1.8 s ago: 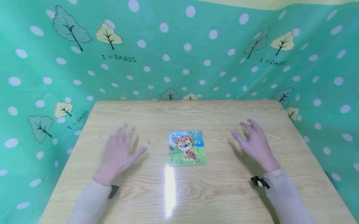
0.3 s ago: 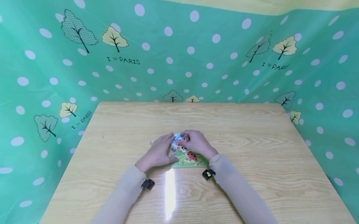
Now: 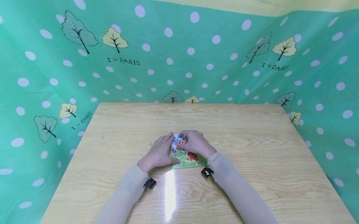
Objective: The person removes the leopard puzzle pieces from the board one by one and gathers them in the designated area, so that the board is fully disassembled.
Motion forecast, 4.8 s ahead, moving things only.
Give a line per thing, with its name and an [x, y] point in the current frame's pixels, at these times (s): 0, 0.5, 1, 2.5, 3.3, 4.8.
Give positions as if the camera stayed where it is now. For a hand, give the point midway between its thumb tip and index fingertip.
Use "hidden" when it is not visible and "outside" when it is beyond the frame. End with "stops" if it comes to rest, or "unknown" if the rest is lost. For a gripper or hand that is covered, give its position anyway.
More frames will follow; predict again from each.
puzzle piece with bee and leopard ear: [179, 139] [179, 139] [180, 139] [191, 134] [206, 132] [230, 132]
right hand: [175, 143] [176, 145] [176, 141] [191, 131] [209, 129] [232, 129]

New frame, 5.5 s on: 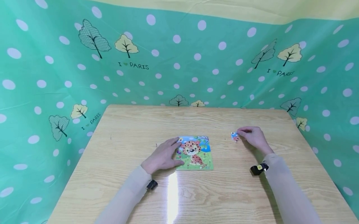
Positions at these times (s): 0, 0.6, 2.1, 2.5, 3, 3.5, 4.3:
right hand: [237, 131] [223, 131] [187, 142] [186, 147] [187, 147] [188, 147] [191, 138]

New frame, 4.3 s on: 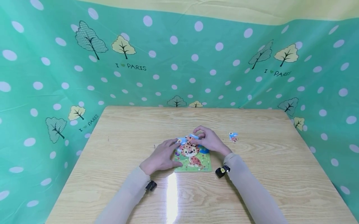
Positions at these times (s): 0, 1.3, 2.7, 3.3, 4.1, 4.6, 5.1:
puzzle piece with leopard forehead: [192, 139] [202, 134] [223, 132] [235, 132] [245, 137] stops
right hand: [190, 139] [202, 133] [225, 129] [237, 128] [248, 132] [248, 133] [240, 133]

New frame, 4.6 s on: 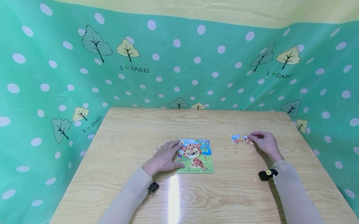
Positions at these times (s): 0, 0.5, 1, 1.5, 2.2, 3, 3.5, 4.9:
right hand: [250, 135] [243, 135] [225, 136] [210, 142] [200, 147] [201, 150] [202, 147] [212, 140]

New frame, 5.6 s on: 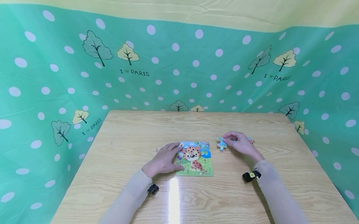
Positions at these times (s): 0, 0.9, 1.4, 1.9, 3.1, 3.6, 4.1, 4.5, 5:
puzzle piece with blue tree: [222, 144] [235, 143] [244, 141] [255, 142] [258, 143] stops
right hand: [222, 140] [235, 138] [246, 136] [257, 136] [258, 136] [243, 137] [228, 140] [211, 144] [189, 155]

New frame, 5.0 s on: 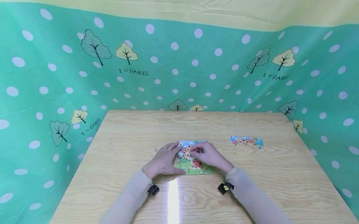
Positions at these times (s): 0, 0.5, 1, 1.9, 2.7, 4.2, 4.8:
puzzle piece with leopard cheek: [182, 156] [182, 156] [182, 156] [184, 154] [188, 152] [212, 150] [224, 151]
right hand: [188, 154] [181, 158] [181, 159] [183, 154] [187, 151] [213, 148] [225, 148]

